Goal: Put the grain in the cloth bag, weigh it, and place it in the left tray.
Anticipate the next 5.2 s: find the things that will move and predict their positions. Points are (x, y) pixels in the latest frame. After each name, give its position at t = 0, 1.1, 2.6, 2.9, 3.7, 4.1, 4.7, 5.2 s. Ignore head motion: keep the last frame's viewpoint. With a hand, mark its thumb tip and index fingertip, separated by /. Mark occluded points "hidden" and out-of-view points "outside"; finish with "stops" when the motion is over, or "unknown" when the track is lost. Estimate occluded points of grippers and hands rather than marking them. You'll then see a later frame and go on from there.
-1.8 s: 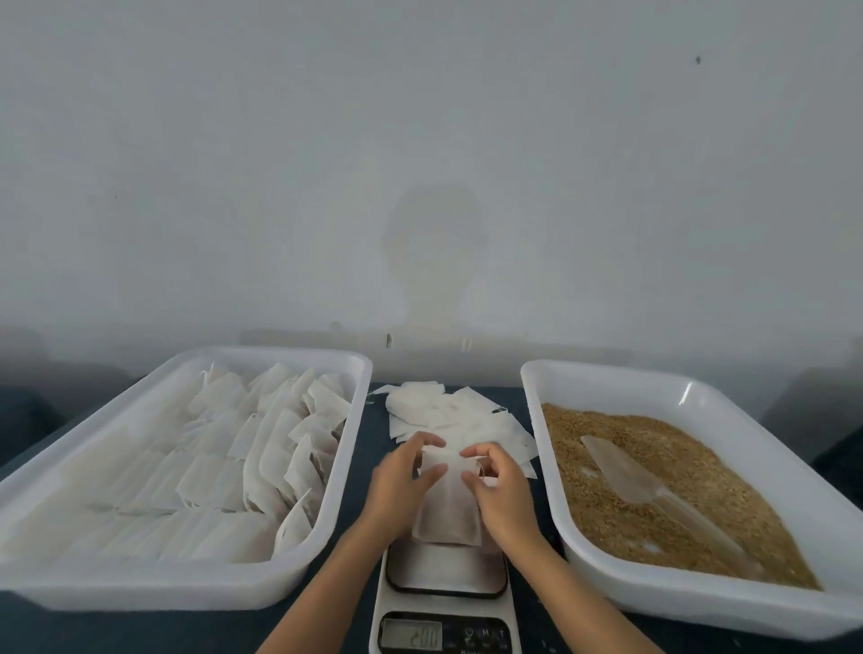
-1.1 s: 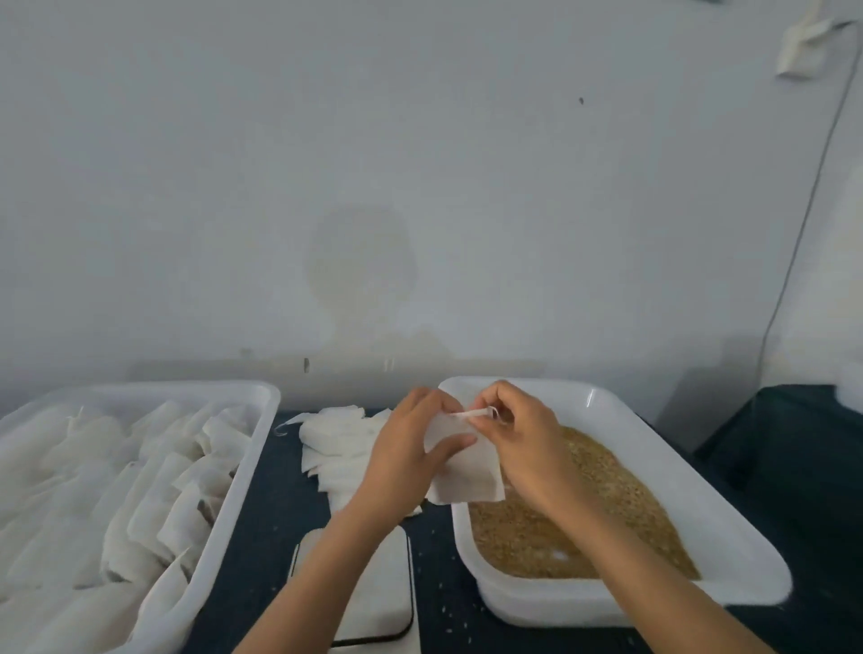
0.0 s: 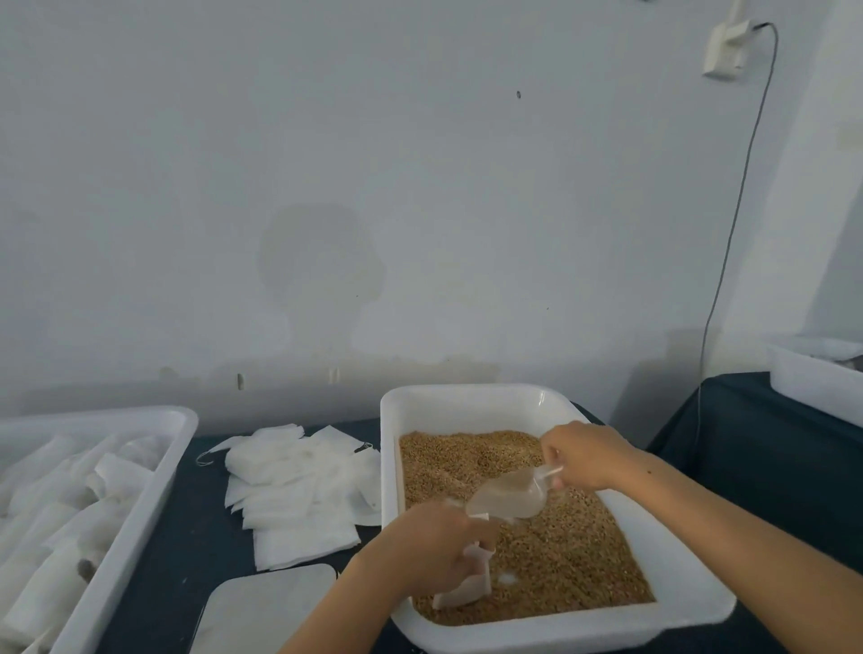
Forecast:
white cloth bag: (467, 573) (459, 545) (452, 490) (378, 461) (276, 600) stops
clear plastic scoop: (526, 490) (555, 469) (515, 520) (486, 524) stops
left hand: (483, 543)/(491, 536) (468, 504)/(477, 498) (434, 463)/(430, 472) (364, 426)/(355, 432) (259, 550)/(260, 535) (181, 575)/(192, 569) (180, 583)/(189, 576) (291, 585)/(254, 515)
right hand: (550, 480)/(555, 473) (595, 470)/(596, 458) (520, 523)/(525, 509) (402, 463)/(383, 457) (284, 575)/(302, 600) (336, 548)/(325, 533) (336, 562)/(326, 546) (287, 558)/(291, 525)

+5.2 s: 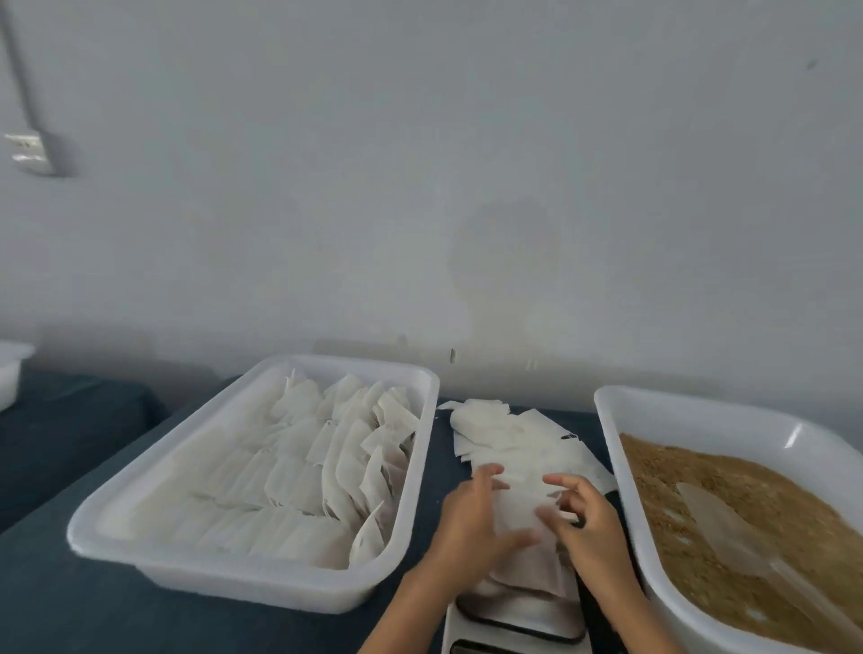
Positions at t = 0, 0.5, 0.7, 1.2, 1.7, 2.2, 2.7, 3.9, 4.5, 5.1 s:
white cloth bag: (526, 543) (446, 443) (389, 430) (378, 491) hidden hidden hidden hidden hidden hidden
white cloth bag: hidden hidden hidden hidden hidden (526, 429) (551, 367) (751, 541) (750, 532) (761, 549)
left hand: (540, 532)/(503, 466) (430, 397)/(420, 400) (377, 397)/(365, 394) (375, 457)/(375, 458) (390, 394)/(389, 391) (460, 412)/(460, 412) (493, 408)/(491, 405) (747, 492)/(739, 507) (742, 488)/(752, 513) (736, 508)/(736, 519)
right hand: (532, 510)/(537, 483) (432, 402)/(435, 384) (400, 403)/(396, 377) (392, 461)/(387, 444) (486, 408)/(470, 398) (538, 433)/(531, 424) (576, 362)/(584, 380) (738, 503)/(750, 518) (749, 497)/(755, 512) (755, 522)/(768, 504)

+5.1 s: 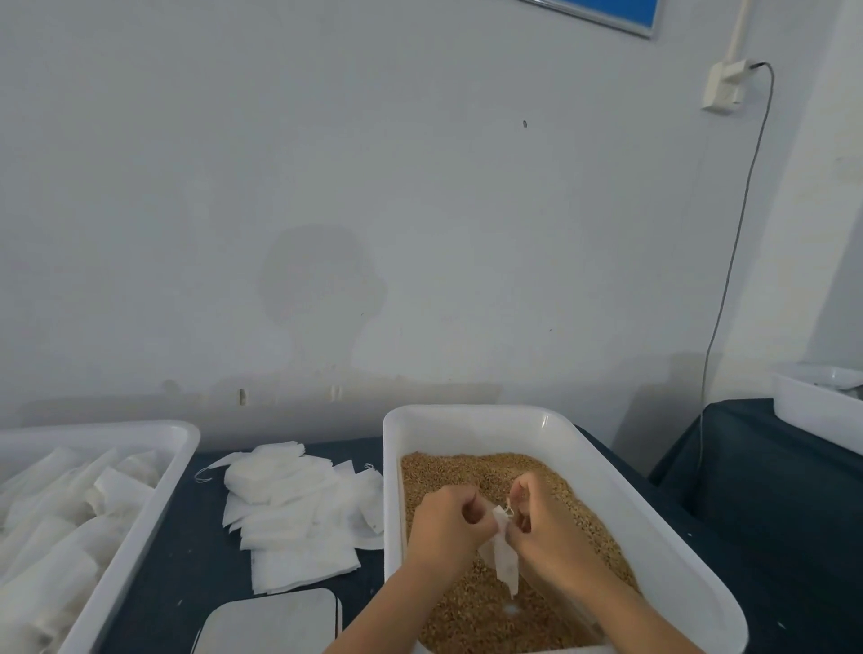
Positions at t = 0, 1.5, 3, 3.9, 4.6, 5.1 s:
white cloth bag: (503, 550) (461, 493) (475, 537) (480, 556) (482, 561) (488, 551)
clear plastic scoop: (566, 608) (513, 549) (519, 477) (574, 517) (574, 520) (579, 530)
left hand: (485, 515)/(479, 529) (463, 500)/(476, 480) (469, 518)/(479, 491) (484, 529)/(488, 530) (480, 526)/(486, 528) (472, 523)/(487, 518)
right hand: (501, 523)/(507, 504) (512, 554)/(532, 526) (552, 492)/(562, 484) (623, 521)/(625, 501) (624, 518)/(625, 499) (627, 537)/(636, 526)

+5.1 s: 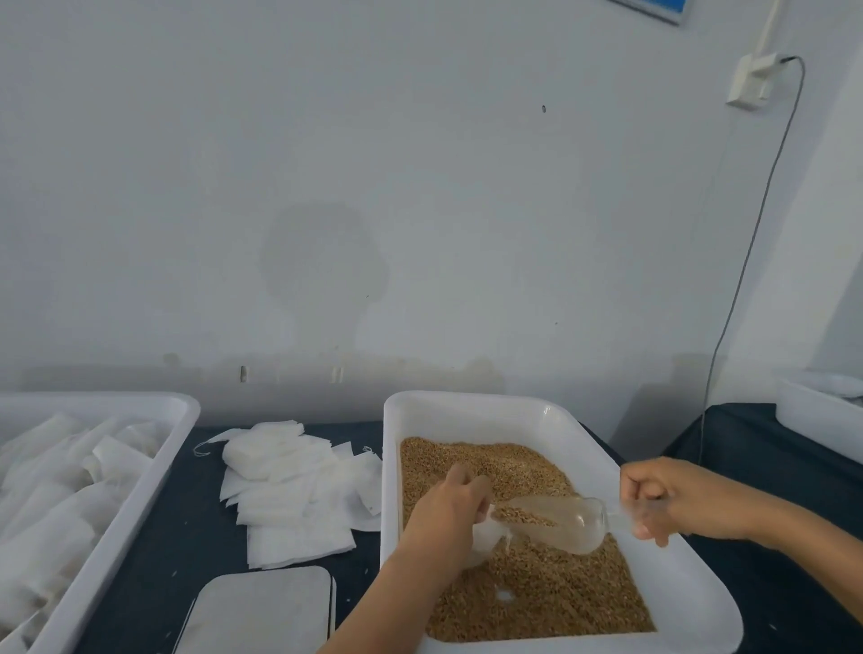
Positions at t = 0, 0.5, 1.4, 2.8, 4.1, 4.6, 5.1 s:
white cloth bag: (485, 538) (465, 492) (440, 447) (453, 541) (442, 551) (449, 485) (392, 451)
clear plastic scoop: (580, 522) (567, 494) (503, 547) (514, 549) (544, 493) (524, 514) (505, 548)
left hand: (470, 510)/(487, 505) (428, 455)/(440, 461) (406, 426)/(430, 417) (477, 496)/(467, 501) (461, 507)/(458, 508) (433, 443)/(435, 454) (376, 400)/(377, 409)
right hand: (628, 531)/(637, 521) (600, 527)/(611, 525) (524, 557)/(537, 557) (539, 562)/(544, 564) (585, 490)/(596, 476) (542, 534)/(546, 518) (427, 462)/(427, 452)

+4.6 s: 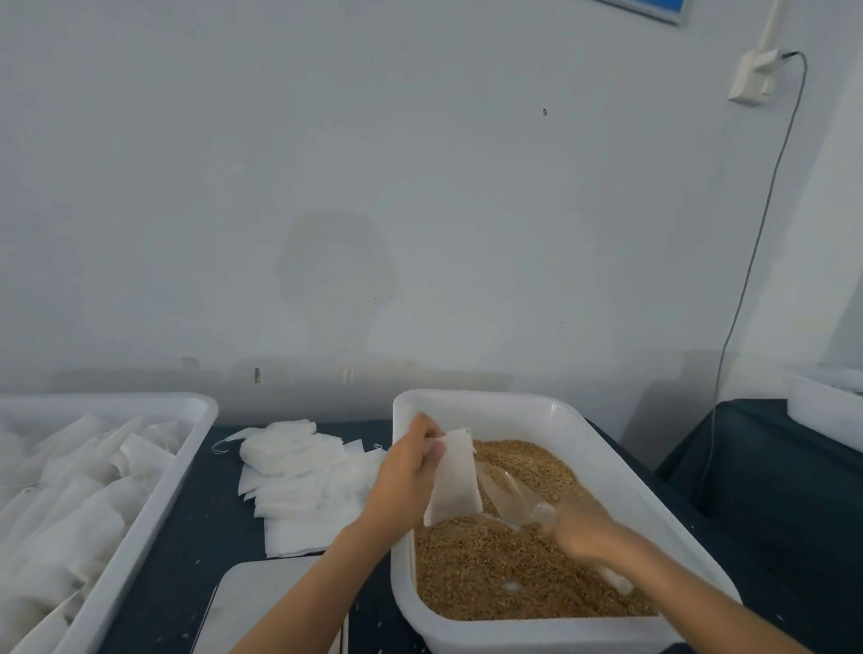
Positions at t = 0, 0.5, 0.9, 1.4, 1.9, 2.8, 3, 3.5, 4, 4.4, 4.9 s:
white cloth bag: (454, 477) (399, 444) (303, 507) (282, 583) (284, 577) (291, 586) (269, 533) outside outside outside outside
clear plastic scoop: (529, 507) (496, 528) stops
left hand: (438, 438)/(441, 448) (383, 396)/(383, 405) (296, 489)/(279, 477) (274, 562)/(250, 566) (173, 566)/(200, 562) (298, 545)/(268, 500) (273, 507)/(251, 475) outside outside outside (213, 461)/(225, 455)
right hand: (547, 526)/(551, 511) (431, 454)/(433, 445) (300, 499)/(307, 500) (286, 564)/(305, 556) (352, 546)/(344, 538) (300, 533)/(303, 538) (267, 493)/(264, 503) (5, 495)/outside outside (94, 468)/(39, 469) (321, 467)/(316, 461)

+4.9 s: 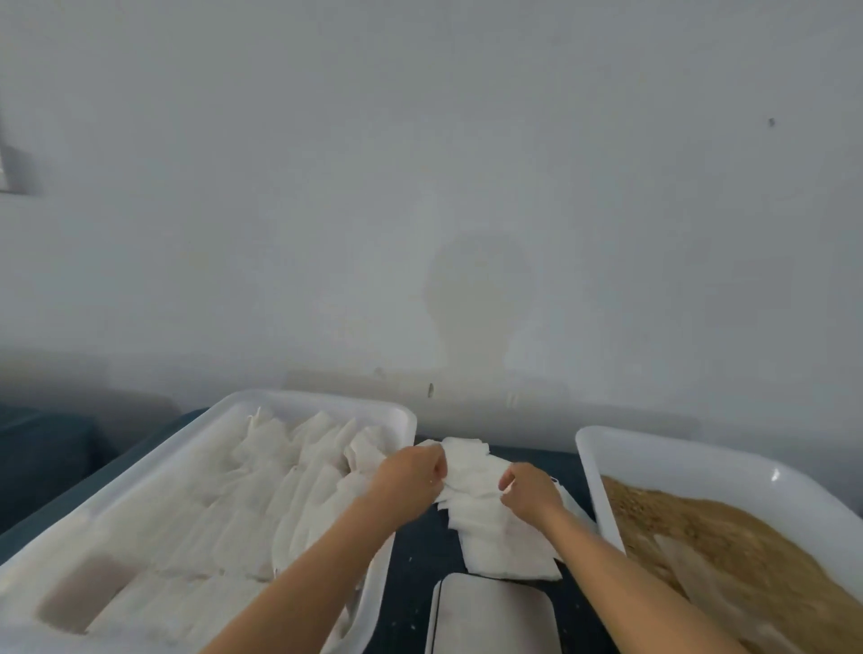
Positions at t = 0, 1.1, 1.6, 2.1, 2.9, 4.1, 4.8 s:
white cloth bag: hidden (563, 448) (710, 544) (763, 553) (739, 590) (735, 588) (755, 595)
left hand: (432, 471)/(438, 467) (534, 444)/(529, 459) (676, 515)/(668, 515) (767, 572)/(755, 554) (748, 539)/(740, 571) (737, 554)/(737, 569) (774, 609)/(733, 592)
right hand: (511, 492)/(503, 484) (581, 436)/(584, 450) (731, 559)/(717, 549) (761, 562)/(741, 549) (728, 562)/(711, 560) (739, 545)/(723, 554) (768, 583)/(764, 575)

